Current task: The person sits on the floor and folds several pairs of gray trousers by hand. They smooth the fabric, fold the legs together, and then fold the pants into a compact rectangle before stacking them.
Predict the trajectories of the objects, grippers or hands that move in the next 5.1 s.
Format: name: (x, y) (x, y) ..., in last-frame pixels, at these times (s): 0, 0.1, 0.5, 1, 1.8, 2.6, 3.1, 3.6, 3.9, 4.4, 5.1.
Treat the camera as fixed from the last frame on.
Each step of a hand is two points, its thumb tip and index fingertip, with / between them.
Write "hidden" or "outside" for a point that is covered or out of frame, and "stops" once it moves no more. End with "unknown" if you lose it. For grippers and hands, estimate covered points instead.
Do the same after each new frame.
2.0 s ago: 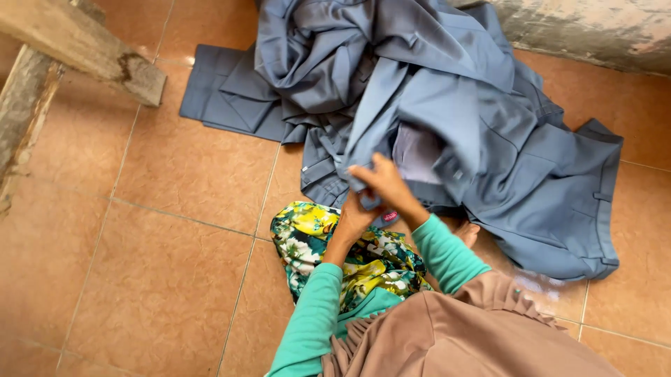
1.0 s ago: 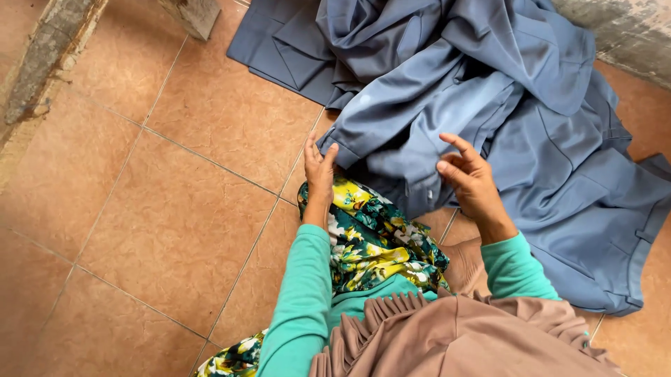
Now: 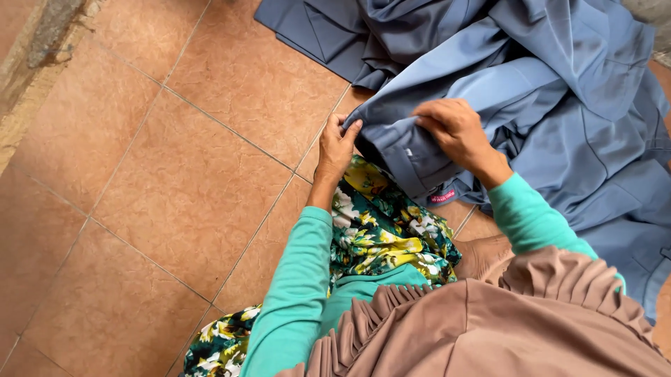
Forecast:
gray trousers: (440, 110) (435, 102) (434, 96) (369, 82) (221, 126) (193, 241) (204, 237) (200, 258) (184, 275) (188, 265) (177, 258)
left hand: (360, 121)/(352, 122) (361, 120)/(355, 120) (378, 133)/(370, 119) (272, 109)/(272, 98) (91, 226)/(80, 212) (129, 365)/outside (184, 289)/(204, 288) (201, 328)/(182, 335) (220, 287)/(201, 288) (218, 274)/(200, 269) (165, 290)/(159, 289)
right hand: (416, 118)/(412, 114) (396, 109)/(395, 105) (387, 107)/(385, 100) (413, 75)/(407, 62) (306, 75)/(302, 78) (203, 272)/(203, 273) (237, 262)/(234, 265) (249, 259)/(245, 256) (242, 226)/(244, 223) (265, 201)/(256, 184) (233, 151)/(222, 127)

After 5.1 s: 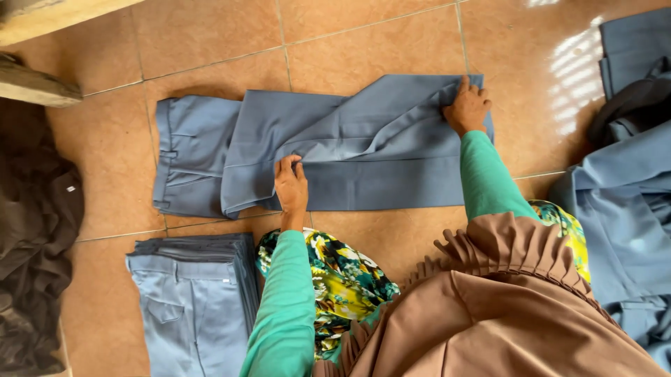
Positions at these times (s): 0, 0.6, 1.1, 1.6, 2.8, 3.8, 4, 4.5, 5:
gray trousers: (325, 147) (332, 153) (327, 156) (322, 160) (306, 165) (418, 161) (394, 176) (398, 160) (399, 161)
left hand: (298, 163)/(297, 159) (293, 203)/(294, 200) (330, 212)/(327, 199) (324, 217)/(321, 201) (301, 178)/(321, 179) (426, 207)/(419, 183) (399, 189)/(403, 181) (347, 191)/(341, 188) (361, 210)/(342, 201)
right hand: (447, 107)/(463, 80) (504, 138)/(506, 122) (484, 162)/(501, 136) (465, 176)/(495, 171) (377, 184)/(381, 154) (513, 188)/(524, 174) (451, 179)/(460, 154) (412, 218)/(423, 188) (418, 233)/(427, 188)

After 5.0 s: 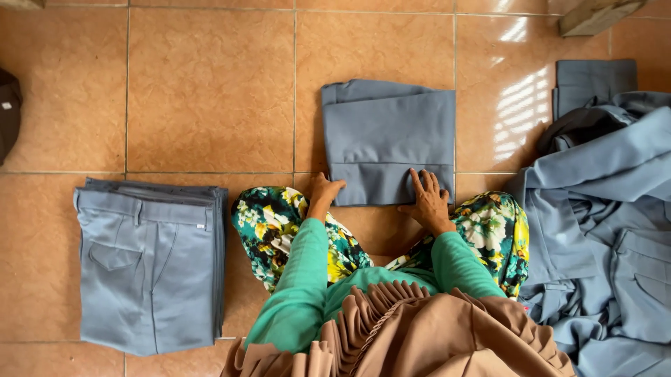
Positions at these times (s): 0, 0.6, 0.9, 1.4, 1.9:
gray trousers: (389, 143) (334, 162) (376, 124) (396, 135) (374, 155)
left hand: (345, 186)/(325, 176) (324, 184)/(318, 173) (401, 151)/(389, 125) (378, 184)/(372, 191) (362, 189)/(347, 177)
right hand: (397, 211)/(411, 171) (382, 216)/(372, 192) (388, 193)/(379, 189) (402, 192)/(393, 192) (444, 146)/(445, 153)

